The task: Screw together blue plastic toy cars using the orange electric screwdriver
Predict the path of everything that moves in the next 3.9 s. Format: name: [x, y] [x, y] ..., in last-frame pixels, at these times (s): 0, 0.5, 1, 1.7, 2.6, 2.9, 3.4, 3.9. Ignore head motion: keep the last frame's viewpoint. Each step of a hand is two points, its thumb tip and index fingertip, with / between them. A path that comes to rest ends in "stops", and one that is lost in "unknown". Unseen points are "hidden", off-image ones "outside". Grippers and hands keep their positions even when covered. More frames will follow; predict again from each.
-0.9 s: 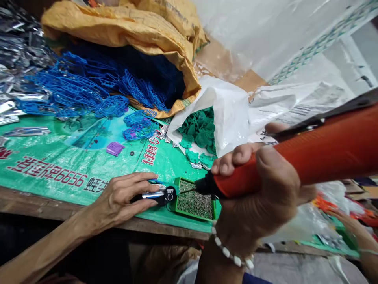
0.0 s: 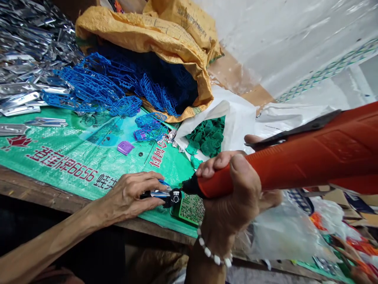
orange electric screwdriver: [295, 159] [294, 159] [292, 160] [284, 156] [299, 158] [299, 163] [294, 167] [333, 177]
right hand: [228, 153]/[253, 143] [228, 153]/[251, 148] [229, 153]/[256, 140] [226, 150]/[244, 140] [227, 149]/[257, 132] [230, 151]/[261, 134] [224, 152]/[251, 141] [240, 162]/[269, 146]

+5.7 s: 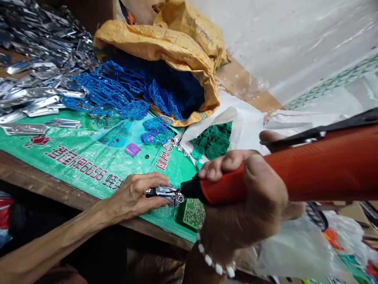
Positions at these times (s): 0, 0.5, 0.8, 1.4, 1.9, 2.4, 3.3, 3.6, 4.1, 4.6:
orange electric screwdriver: hidden hidden [269, 157] [279, 172] [281, 177] [270, 175] [264, 166] [264, 166] [264, 164] [268, 169]
left hand: [168, 200]/[172, 186] [169, 200]/[172, 187] [169, 200]/[172, 188] [169, 199]/[171, 190] [168, 198]/[171, 190] [165, 197]/[169, 189] [169, 200]/[172, 190] [170, 198]/[171, 191] [167, 194]/[172, 192] [162, 190]/[174, 192]

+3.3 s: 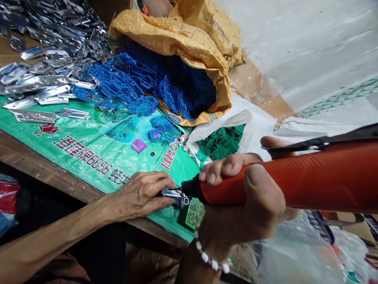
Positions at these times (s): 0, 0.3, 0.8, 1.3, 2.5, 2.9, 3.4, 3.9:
orange electric screwdriver: [298, 177] [300, 177] hidden [300, 180] [303, 177] [296, 174] [293, 176] [287, 154]
left hand: [173, 200]/[176, 190] [174, 199]/[175, 191] [171, 194]/[176, 193] [166, 189]/[178, 192] [165, 192]/[176, 194] [165, 192]/[176, 193] [168, 198]/[176, 192] [169, 199]/[175, 194]
right hand: [242, 161]/[268, 152] [246, 164]/[265, 160] [240, 159]/[240, 173] [245, 168]/[273, 156] [245, 162]/[279, 140] [241, 163]/[264, 150] [243, 160]/[265, 147] [231, 144]/[235, 143]

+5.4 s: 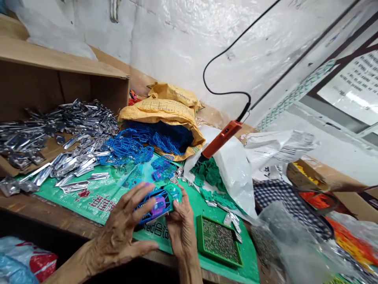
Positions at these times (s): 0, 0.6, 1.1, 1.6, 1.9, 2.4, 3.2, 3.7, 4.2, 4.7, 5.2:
blue and black toy car: [156, 204] [137, 205] [135, 209] [135, 206] [133, 211] [131, 214] [132, 216] stops
chrome toy car side panel: hidden hidden [102, 179] [143, 169] [144, 196] [135, 208] [134, 212] stops
left hand: [152, 223]/[154, 196] [131, 217]/[140, 201] [133, 221]/[142, 202] [131, 218]/[139, 200] [130, 223]/[141, 201] [129, 227]/[141, 204] [130, 229]/[137, 211] [132, 230]/[139, 210] [132, 229]/[138, 213] [134, 228]/[137, 215] [134, 229]/[135, 217]
right hand: [174, 198]/[179, 183] [162, 184]/[165, 175] [96, 182]/[98, 177] [134, 173]/[131, 162] [140, 197]/[141, 196] [135, 202]/[134, 202] [132, 210]/[128, 206] [135, 212]/[129, 203] [138, 219]/[129, 204] stops

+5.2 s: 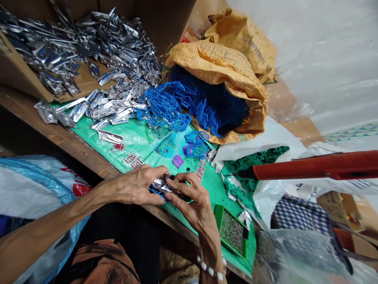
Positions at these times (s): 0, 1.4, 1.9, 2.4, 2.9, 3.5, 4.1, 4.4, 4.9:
blue and black toy car: [164, 187] [170, 188] [172, 188] [174, 188] [177, 189] [179, 190] [180, 189] stops
chrome toy car side panel: [165, 187] [171, 191] [171, 186] [172, 186] [174, 187] [177, 192] stops
left hand: [161, 197]/[163, 185] [166, 184]/[178, 188] [164, 186]/[176, 189] [165, 187]/[173, 186] [172, 189]/[179, 187] [175, 196]/[185, 194] [173, 198]/[180, 197] [172, 198]/[181, 199] [169, 195]/[177, 197]
right hand: [167, 194]/[164, 179] [173, 197]/[179, 177] [175, 199]/[180, 183] [178, 198]/[181, 196] stops

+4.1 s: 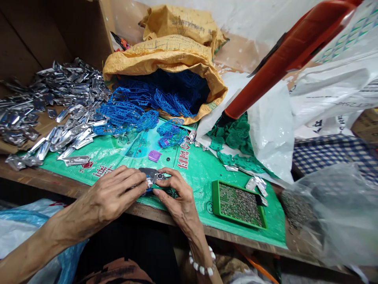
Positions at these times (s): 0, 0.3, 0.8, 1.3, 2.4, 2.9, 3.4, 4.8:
blue and black toy car: [149, 180] [149, 180] [148, 180] [144, 180] [148, 180] [151, 180] [150, 180] [143, 184]
right hand: [155, 190]/[156, 187] [155, 191]/[155, 187] [155, 191]/[156, 188] [156, 190]/[157, 187] [158, 191]/[158, 187] [158, 192]/[157, 187] [158, 192]/[157, 188] [158, 188]/[149, 183]

